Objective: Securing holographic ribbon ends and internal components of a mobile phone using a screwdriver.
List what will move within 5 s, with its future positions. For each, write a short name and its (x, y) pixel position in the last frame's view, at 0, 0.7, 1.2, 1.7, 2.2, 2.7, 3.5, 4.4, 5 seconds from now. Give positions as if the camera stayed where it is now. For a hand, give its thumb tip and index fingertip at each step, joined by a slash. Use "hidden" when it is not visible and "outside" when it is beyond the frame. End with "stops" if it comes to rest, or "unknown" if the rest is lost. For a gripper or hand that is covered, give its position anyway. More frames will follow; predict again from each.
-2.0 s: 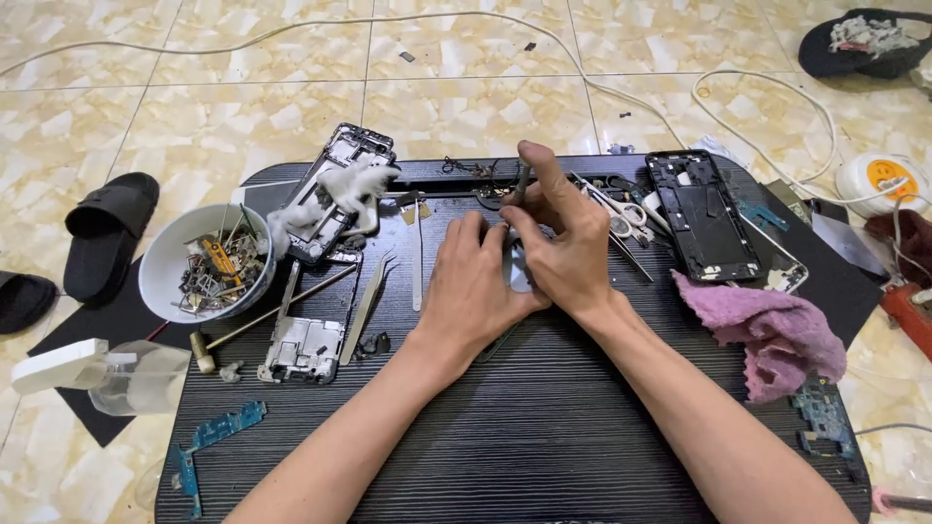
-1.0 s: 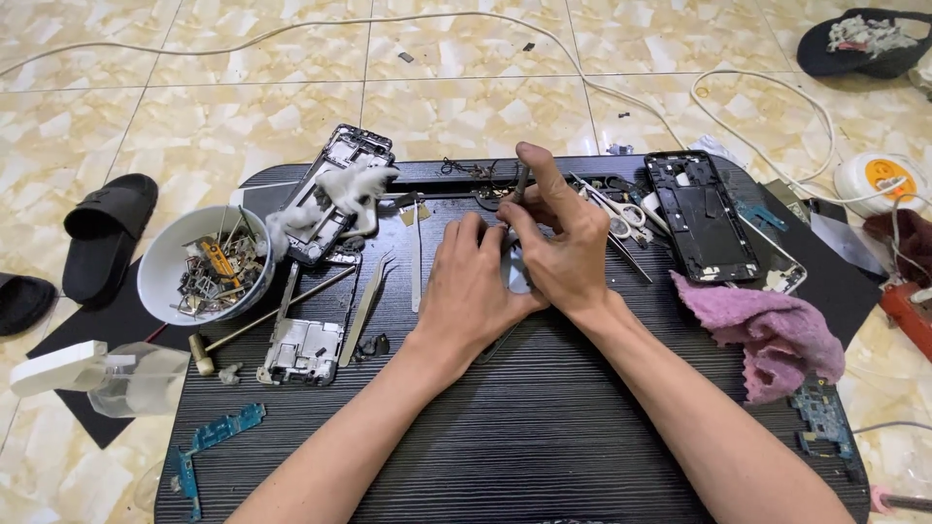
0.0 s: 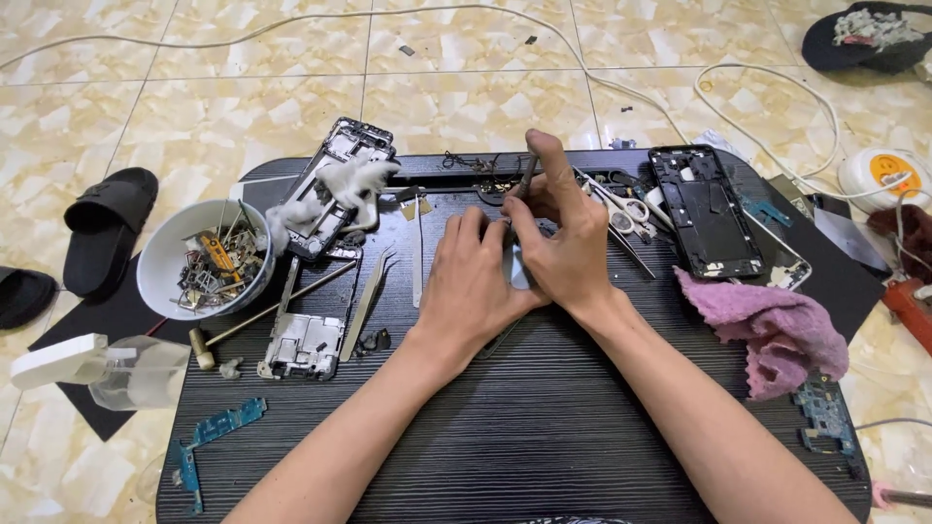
silver precision screwdriver: (526, 178) (523, 179) (525, 178) (532, 177) (527, 179) (531, 175) (531, 175) (518, 182) (612, 176)
left hand: (552, 287)/(504, 231) (553, 287)/(502, 233) (555, 289)/(503, 232) (556, 287)/(504, 231) (554, 286)/(504, 232) (553, 285)/(504, 230) (547, 287)/(502, 231) (549, 284)/(499, 232) (545, 261)/(487, 216)
right hand: (511, 198)/(536, 127) (514, 205)/(531, 132) (511, 202)/(532, 133) (517, 201)/(549, 124) (513, 202)/(536, 131) (516, 202)/(552, 124) (514, 201)/(545, 127) (504, 199)/(523, 135) (593, 182)/(670, 120)

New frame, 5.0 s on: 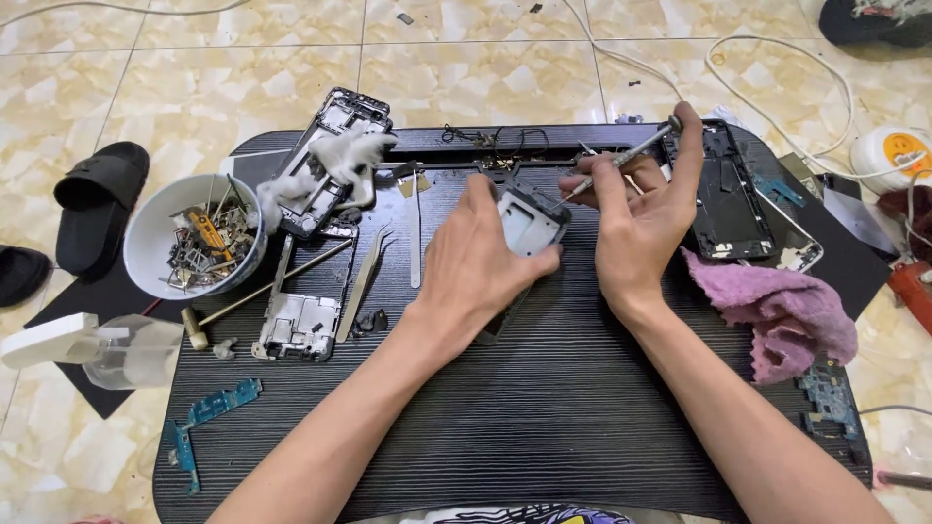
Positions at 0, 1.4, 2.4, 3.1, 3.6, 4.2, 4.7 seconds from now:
gray phone with exposed silver midframe: (515, 245) (536, 288) (526, 236) (442, 225) (438, 238) stops
silver precision screwdriver: (620, 160) (556, 175) (603, 159) (537, 165) (512, 155) (511, 156) (532, 157)
left hand: (549, 248)/(489, 202) (549, 202)/(551, 235) (519, 214)/(510, 196) (427, 224)/(408, 209) (461, 250)/(407, 217) (461, 245)/(381, 207) (457, 228)/(449, 207)
right hand: (600, 166)/(683, 102) (552, 194)/(553, 141) (605, 165)/(620, 128) (545, 141)/(550, 137) (515, 152)/(549, 116) (514, 154)/(541, 134) (535, 153)/(568, 135)

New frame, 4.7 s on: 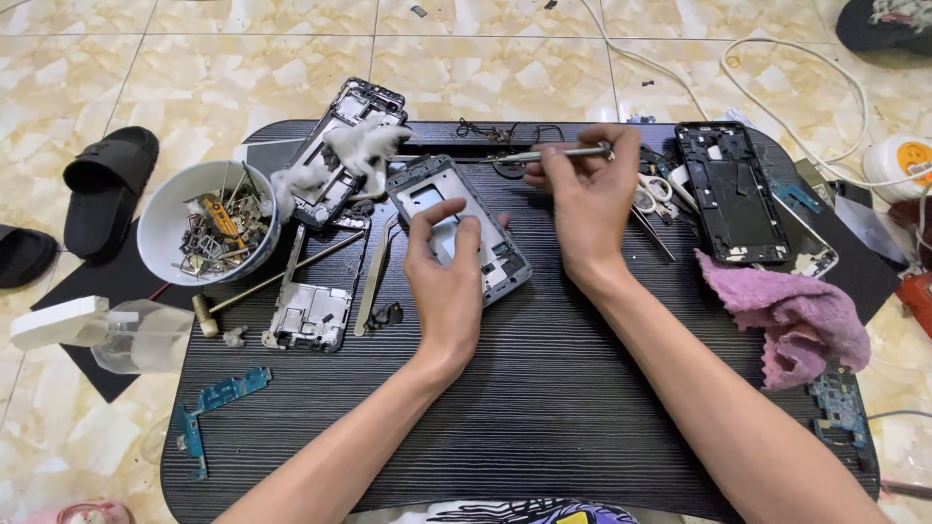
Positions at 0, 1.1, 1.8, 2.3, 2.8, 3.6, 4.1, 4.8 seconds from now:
gray phone with exposed silver midframe: (459, 230) (502, 207) (503, 207) (510, 215) (514, 215) (508, 213) stops
silver precision screwdriver: (550, 154) (596, 179) (598, 180) (603, 182) (609, 174) (603, 172) (598, 174) (595, 166)
left hand: (475, 222)/(467, 202) (540, 204)/(536, 194) (540, 208)/(537, 199) (544, 218)/(545, 211) (552, 216)/(518, 167) (532, 231)/(451, 146) (530, 236)/(447, 144) (523, 244)/(455, 140)
right hand: (553, 150)/(588, 133) (605, 172)/(649, 141) (606, 174)/(669, 126) (612, 175)/(669, 127) (600, 182)/(683, 120) (589, 184)/(672, 105) (581, 191)/(658, 115) (576, 174)/(645, 111)

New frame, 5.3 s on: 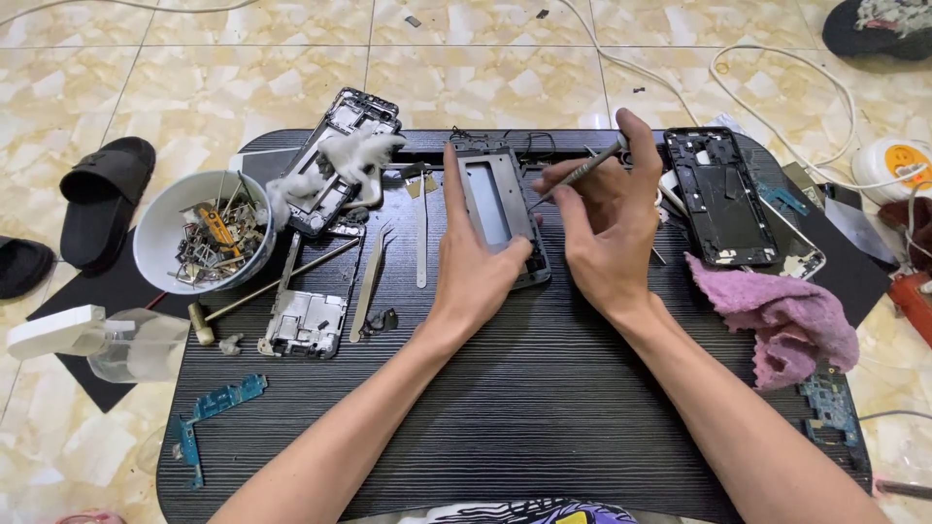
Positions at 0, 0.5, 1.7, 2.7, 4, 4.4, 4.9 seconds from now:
gray phone with exposed silver midframe: (497, 215) (495, 217) (494, 218) (497, 219) (496, 217) (495, 219) (488, 238)
silver precision screwdriver: (580, 172) (584, 173) (584, 173) (579, 170) (573, 167) (571, 171) (605, 153)
left hand: (511, 244)/(444, 147) (513, 244)/(449, 142) (511, 247)/(447, 146) (520, 250)/(445, 144) (521, 253)/(445, 149) (517, 247)/(442, 146) (503, 257)/(431, 169)
right hand: (556, 184)/(631, 112) (555, 185)/(632, 119) (553, 181)/(620, 114) (550, 185)/(615, 114) (548, 186)/(609, 105) (544, 186)/(611, 111) (584, 155)/(667, 107)

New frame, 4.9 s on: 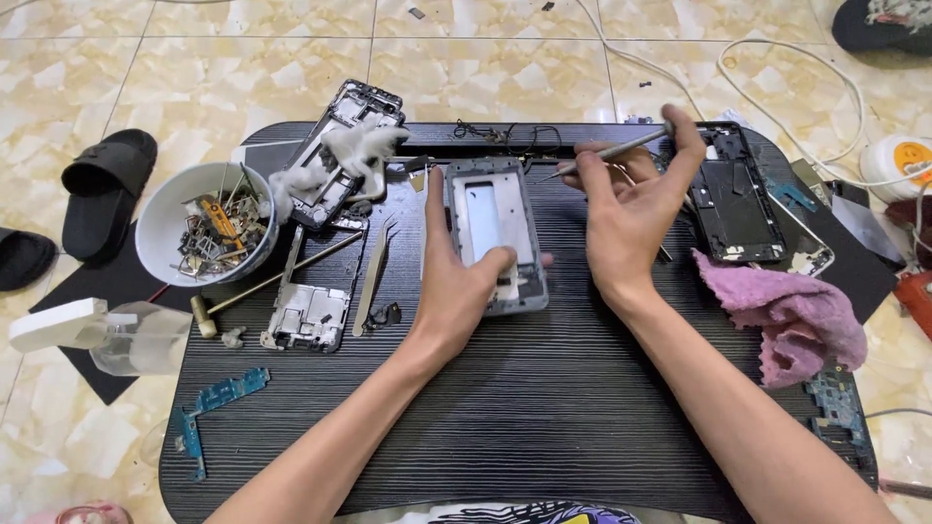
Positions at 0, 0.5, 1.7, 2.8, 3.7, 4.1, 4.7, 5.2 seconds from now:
gray phone with exposed silver midframe: (492, 237) (493, 272) (492, 262) (500, 226) stops
silver precision screwdriver: (610, 153) (507, 130) (542, 151) (577, 191) (594, 171) (591, 171) (580, 174) (566, 168)
left hand: (507, 256)/(435, 168) (497, 281)/(445, 207) (502, 237)/(470, 196) (513, 225)/(518, 221) (530, 235)/(487, 180) (516, 248)/(490, 182) stops
right hand: (589, 154)/(674, 106) (497, 141)/(541, 85) (536, 155)/(590, 116) (580, 189)/(636, 150) (585, 178)/(667, 116) (580, 185)/(672, 106) (565, 189)/(645, 106) (552, 180)/(606, 110)

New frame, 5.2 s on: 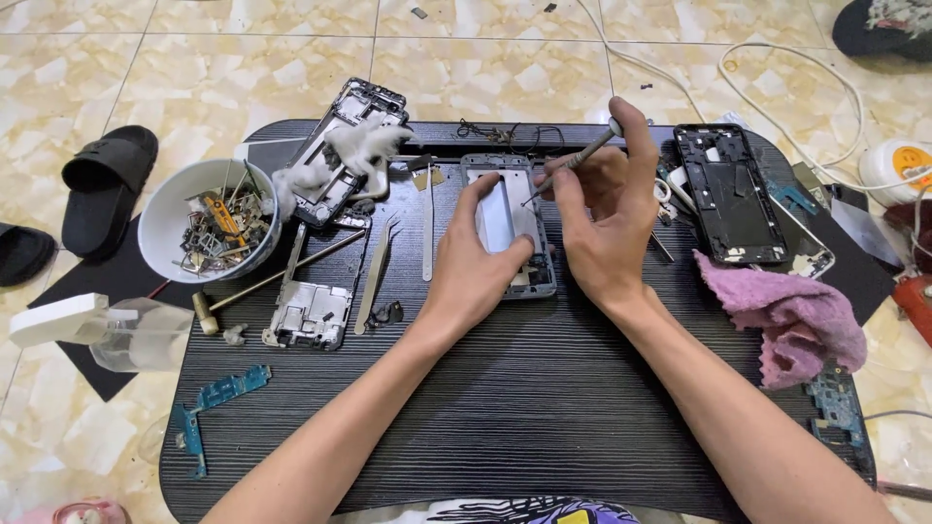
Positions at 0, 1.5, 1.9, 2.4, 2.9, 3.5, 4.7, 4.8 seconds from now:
left hand: (521, 245)/(494, 177) (521, 248)/(503, 188) (523, 247)/(504, 190) stops
right hand: (559, 174)/(616, 102) (535, 187)/(604, 98) (543, 184)/(603, 96) (532, 183)/(590, 100) (533, 181)/(593, 101) (540, 181)/(604, 90) (546, 176)/(610, 93) (551, 174)/(610, 98)

